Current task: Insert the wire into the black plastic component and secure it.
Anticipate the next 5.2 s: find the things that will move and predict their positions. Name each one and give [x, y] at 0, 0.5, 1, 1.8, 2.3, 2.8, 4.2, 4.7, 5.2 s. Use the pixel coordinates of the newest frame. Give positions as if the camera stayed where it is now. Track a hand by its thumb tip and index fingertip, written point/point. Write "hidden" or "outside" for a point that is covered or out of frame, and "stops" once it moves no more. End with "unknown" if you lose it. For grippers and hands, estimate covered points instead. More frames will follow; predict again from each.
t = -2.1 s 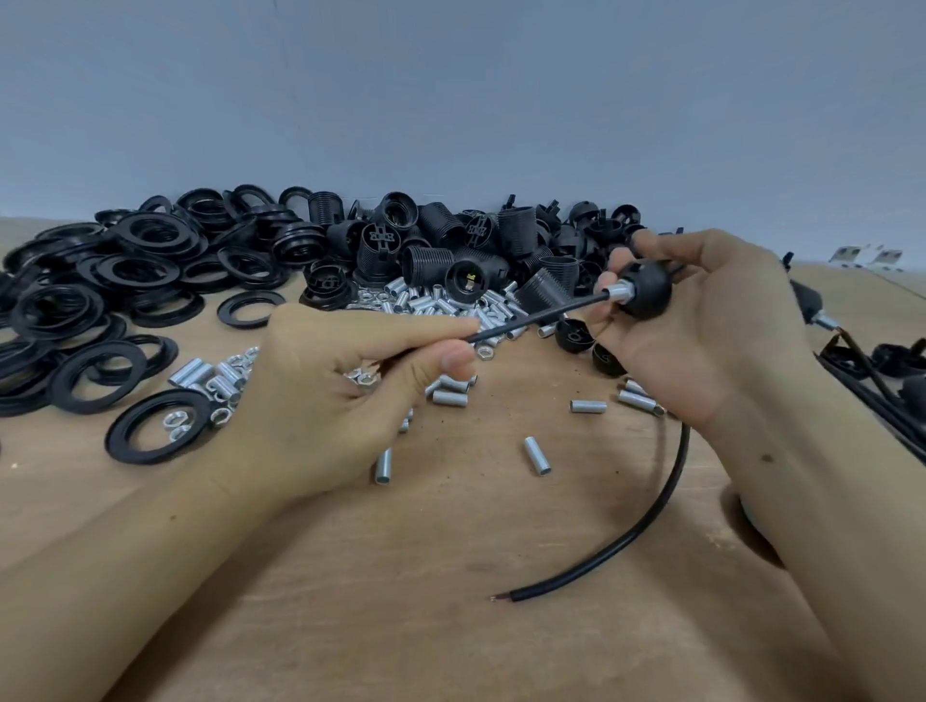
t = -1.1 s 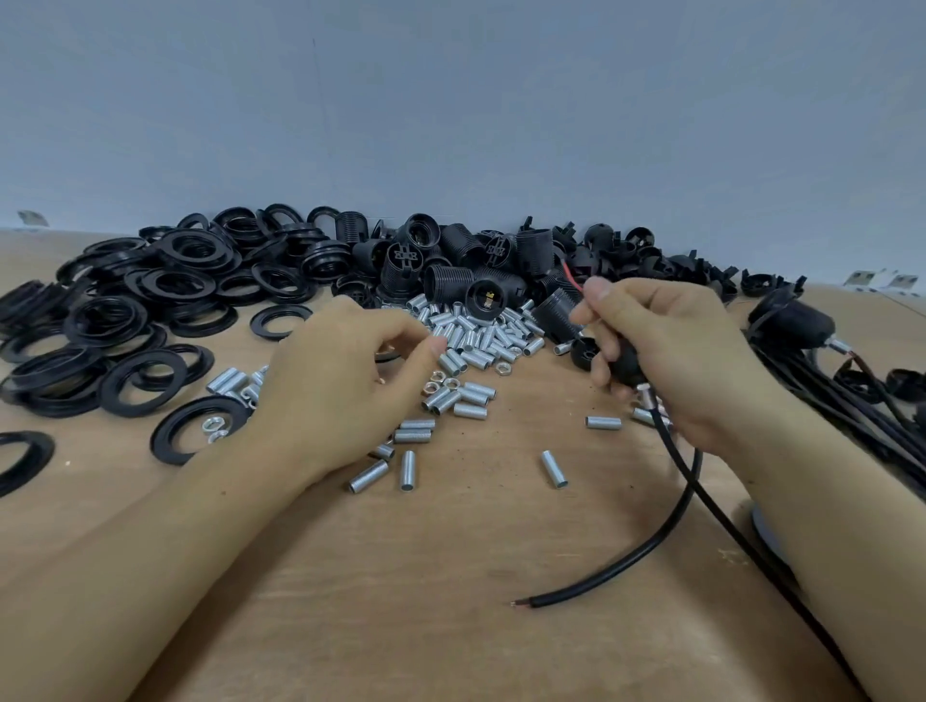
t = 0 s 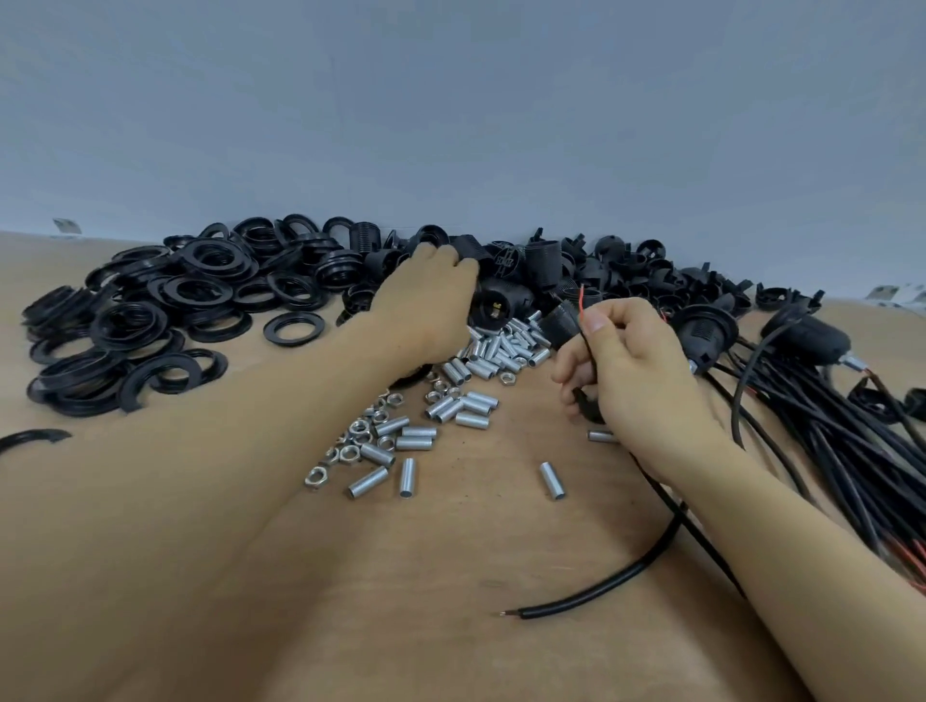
black two-core cable: [674, 508] [662, 510] [634, 516] [570, 357] [569, 364] [566, 376] [558, 383] [574, 384] [564, 375]
black socket cap with metal fitting: [590, 405] [573, 412] [560, 415] hidden hidden hidden hidden hidden hidden
black threaded socket body: [454, 307] [456, 321] [464, 345] [468, 356] [466, 363] [465, 363] [452, 355] [451, 358] [451, 364]
left hand: [454, 306]/[465, 274] [461, 331]/[467, 298] [477, 374]/[466, 308] [485, 380]/[483, 319] [481, 381]/[482, 322] [480, 381]/[482, 317] [455, 389]/[472, 314] [460, 387]/[482, 313] [464, 390]/[488, 316]
right hand: [590, 310]/[575, 326] [553, 306]/[543, 322] [529, 314]/[521, 329] [517, 338]/[514, 343] [513, 347]/[513, 352] [505, 347]/[505, 355] [524, 336]/[489, 338] [524, 342]/[492, 343] [515, 344]/[489, 338]

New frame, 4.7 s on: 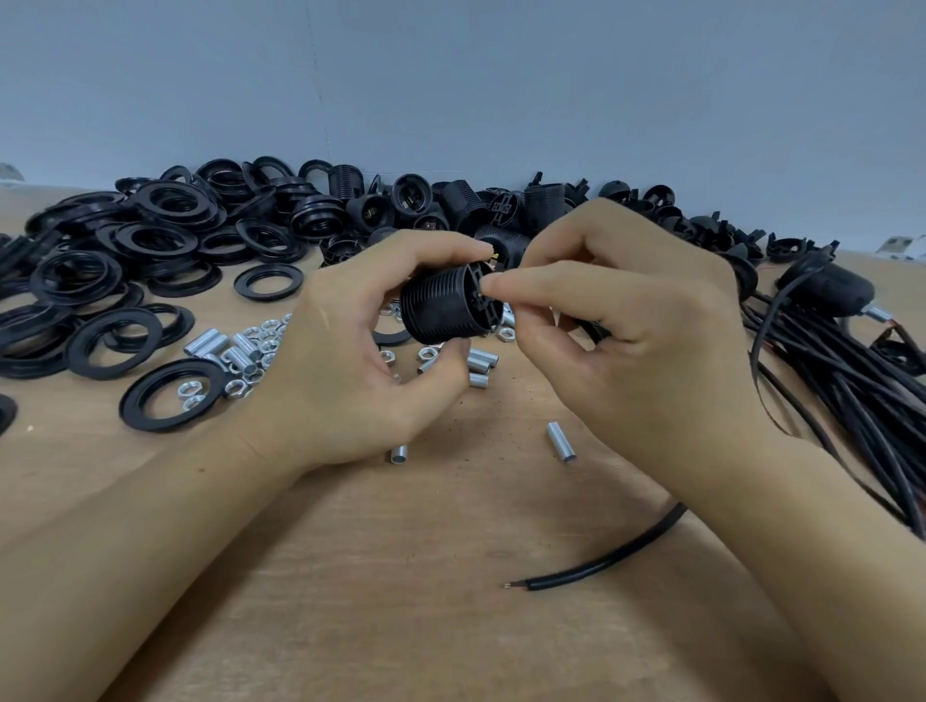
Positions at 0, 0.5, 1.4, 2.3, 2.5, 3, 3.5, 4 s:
black two-core cable: [593, 330] [582, 319] [575, 330] [728, 513] [734, 525] [733, 463] [632, 330] [618, 335]
black socket cap with metal fitting: hidden hidden hidden [676, 454] [664, 444] [593, 320] [571, 316] [550, 312]
black threaded socket body: [450, 302] [450, 309] [452, 327] [456, 323] [450, 321] [453, 325] [443, 311] [443, 307]
left hand: [460, 338]/[486, 250] [465, 339]/[492, 255] [504, 346]/[509, 282] [486, 354]/[485, 290] [480, 348]/[482, 282] [492, 350]/[492, 268] [508, 332]/[468, 256] [487, 301]/[485, 243]
right hand: [535, 283]/[498, 284] [526, 285]/[495, 277] [503, 302]/[484, 275] [574, 363]/[572, 360] [620, 514]/[616, 434] [548, 374]/[562, 264] [521, 363]/[504, 268] [499, 373]/[499, 280]

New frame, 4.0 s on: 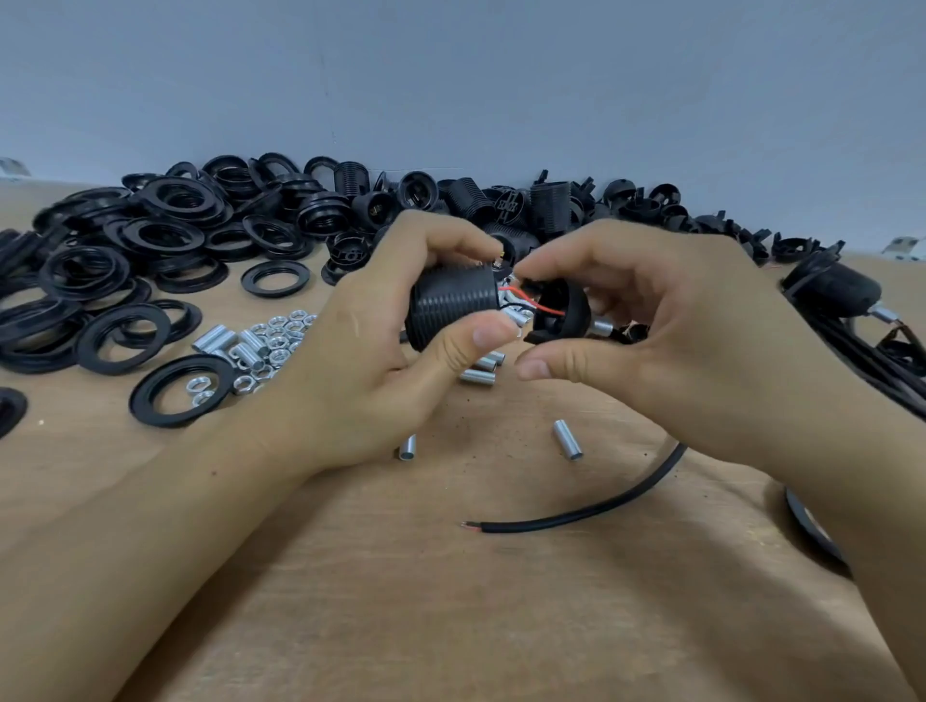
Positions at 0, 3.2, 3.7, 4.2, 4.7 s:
black two-core cable: [628, 334] [660, 477] [675, 487] [679, 479] [685, 449]
black socket cap with metal fitting: [560, 311] [495, 342] [497, 339] [499, 318] [495, 275]
black threaded socket body: [453, 305] [440, 345] [443, 345] [453, 324] [453, 271]
right hand: [509, 371]/[509, 279] [495, 358]/[496, 366] [493, 364]/[504, 361] [500, 347]/[484, 322] [529, 304]/[513, 265]

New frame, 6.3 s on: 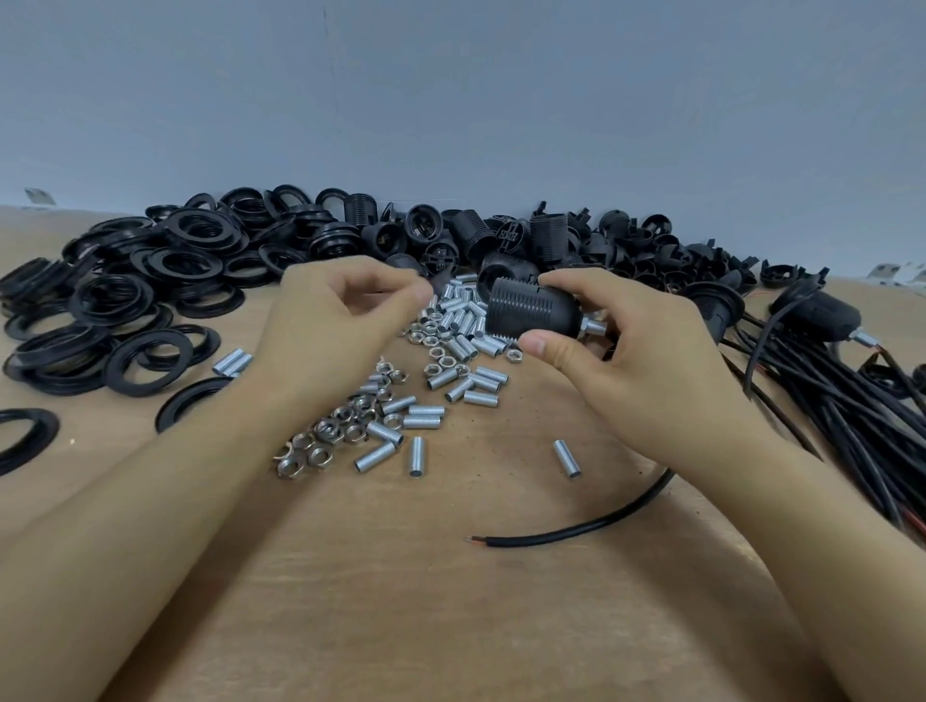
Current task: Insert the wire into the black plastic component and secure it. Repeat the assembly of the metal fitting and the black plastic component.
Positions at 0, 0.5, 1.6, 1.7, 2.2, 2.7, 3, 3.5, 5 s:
black two-core cable: [774, 408] [777, 411] [770, 408] [617, 346] [604, 370] [611, 360] [615, 350] [616, 364] [756, 368]
black socket cap with metal fitting: [564, 314] [571, 310] [557, 340] [562, 336] [553, 347] [557, 335] [559, 335] [563, 336] [586, 312]
black threaded socket body: [517, 308] [521, 306] [510, 337] [512, 333] [506, 336] [510, 326] [509, 331] [514, 327] [544, 312]
black plastic shade ring: [433, 288] [481, 306] [472, 339] [476, 334] [468, 326] [473, 318] [471, 329] [472, 315] [513, 312]
left hand: [430, 296]/[433, 290] [462, 299]/[474, 266] [460, 292]/[478, 305] [469, 305]/[480, 287] [451, 345]/[474, 273] [463, 292]/[484, 293] [460, 285]/[494, 325] [454, 306]/[485, 280] [363, 237]/[410, 273]
right hand: [525, 330]/[534, 269] [525, 341]/[532, 271] [517, 374]/[520, 305] [521, 372]/[526, 306] [504, 368]/[514, 314] [509, 356]/[519, 302] [518, 368]/[520, 297] [513, 357]/[522, 306] [542, 329]/[537, 272]

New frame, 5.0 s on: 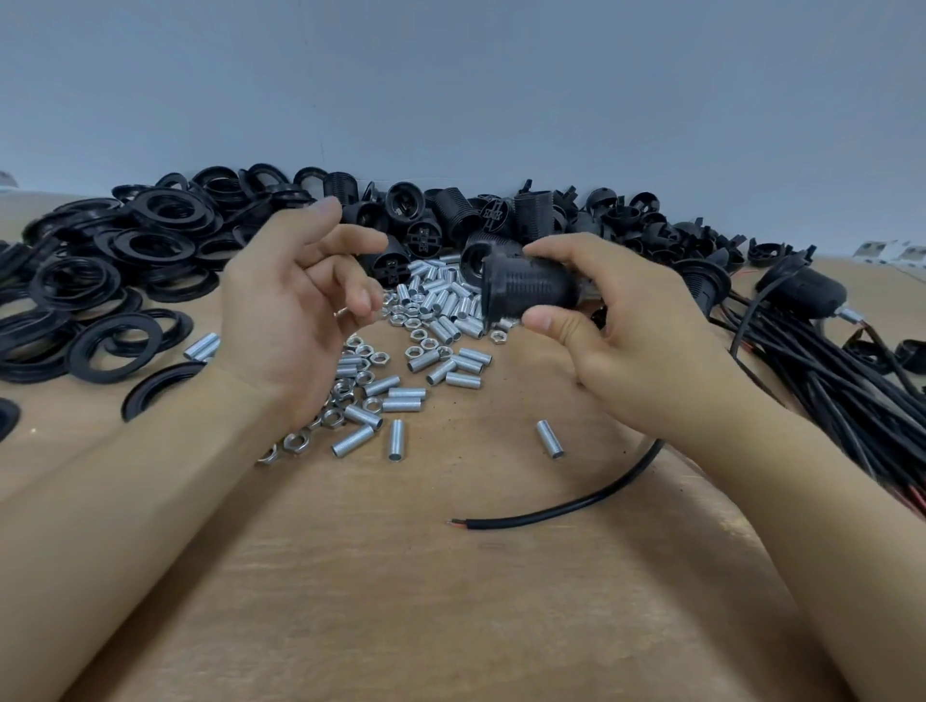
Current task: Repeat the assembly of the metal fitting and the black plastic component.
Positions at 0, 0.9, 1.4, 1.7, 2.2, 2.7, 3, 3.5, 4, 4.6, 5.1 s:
black two-core cable: [738, 340] [731, 385] stops
black socket cap with metal fitting: [564, 287] [772, 310] stops
black threaded socket body: [521, 287] [795, 297] stops
black plastic shade ring: [491, 288] [807, 287] stops
threaded metal tube: hidden hidden hidden [494, 373] [490, 328] [522, 292] [509, 296] [506, 301] [467, 291] [469, 290] [475, 299]
metal hex nut: hidden hidden hidden hidden hidden hidden hidden hidden [448, 290] [452, 290] [465, 299]
left hand: [334, 212]/[384, 250] [398, 334]/[421, 331] [428, 345]/[443, 338] [430, 343]/[443, 339] [449, 354]/[478, 346] [421, 351]/[446, 348] [425, 348]/[431, 344] [426, 379]/[432, 372] [450, 292]/[452, 272] [441, 293]/[466, 293] [421, 297]/[450, 250]
right hand: [523, 308]/[517, 249] [518, 353]/[484, 334] [466, 355]/[451, 349] [487, 366]/[487, 360] [483, 333]/[480, 314] [509, 290]/[519, 285] [499, 297]/[508, 291] [497, 303]/[503, 299] [484, 301]/[476, 285] [491, 296]/[479, 288] [492, 279]/[493, 310]

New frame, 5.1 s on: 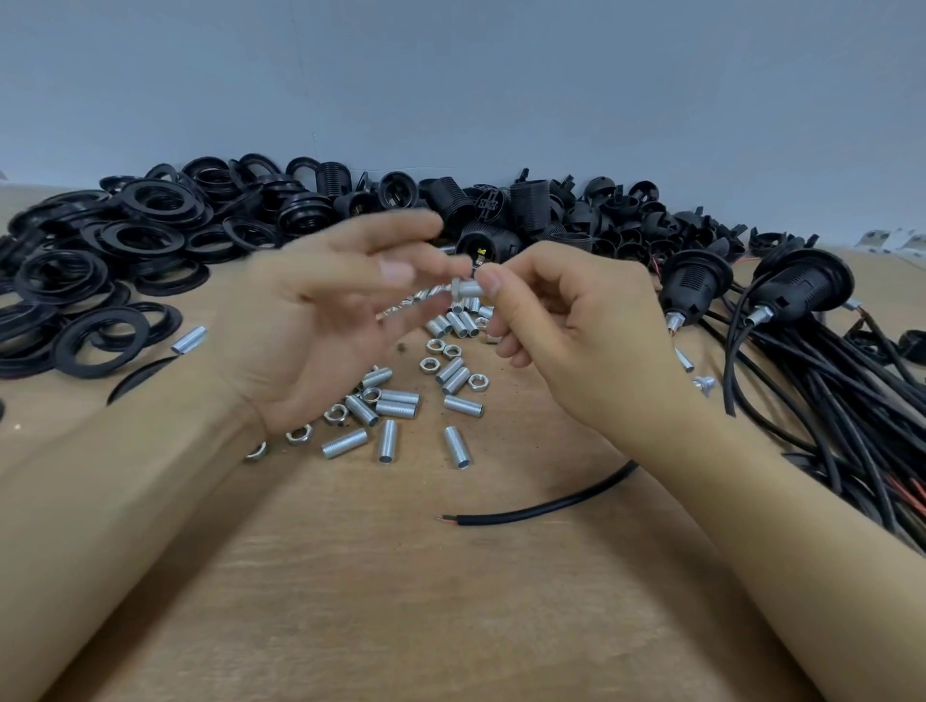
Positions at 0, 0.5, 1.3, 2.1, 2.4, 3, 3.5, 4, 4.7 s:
threaded metal tube: [467, 290] [480, 287] [577, 243] [550, 322] [552, 241] [518, 240] [484, 267] [484, 274] [480, 265]
metal hex nut: [457, 290] [471, 287] [573, 245] [547, 324] [548, 240] [514, 237] [476, 266] [477, 273] [472, 263]
black socket cap: [588, 312] [588, 312] [588, 312] [560, 285] [547, 273] [456, 274] [442, 261] [445, 267] [442, 256]
left hand: [411, 288]/[441, 239] [338, 187]/[407, 202] [421, 281]/[439, 281] [436, 296]/[454, 292] [467, 322]/[471, 290] [480, 301]/[445, 297] [446, 285]/[436, 291] [463, 291]/[443, 299] [457, 296]/[433, 288]
right hand: [485, 269]/[487, 301] [497, 263]/[489, 300] [592, 223]/[580, 250] [553, 300]/[557, 317] [566, 228]/[545, 253] [535, 244]/[506, 253] [495, 277]/[486, 256] [500, 274]/[485, 267] [498, 248]/[490, 286]

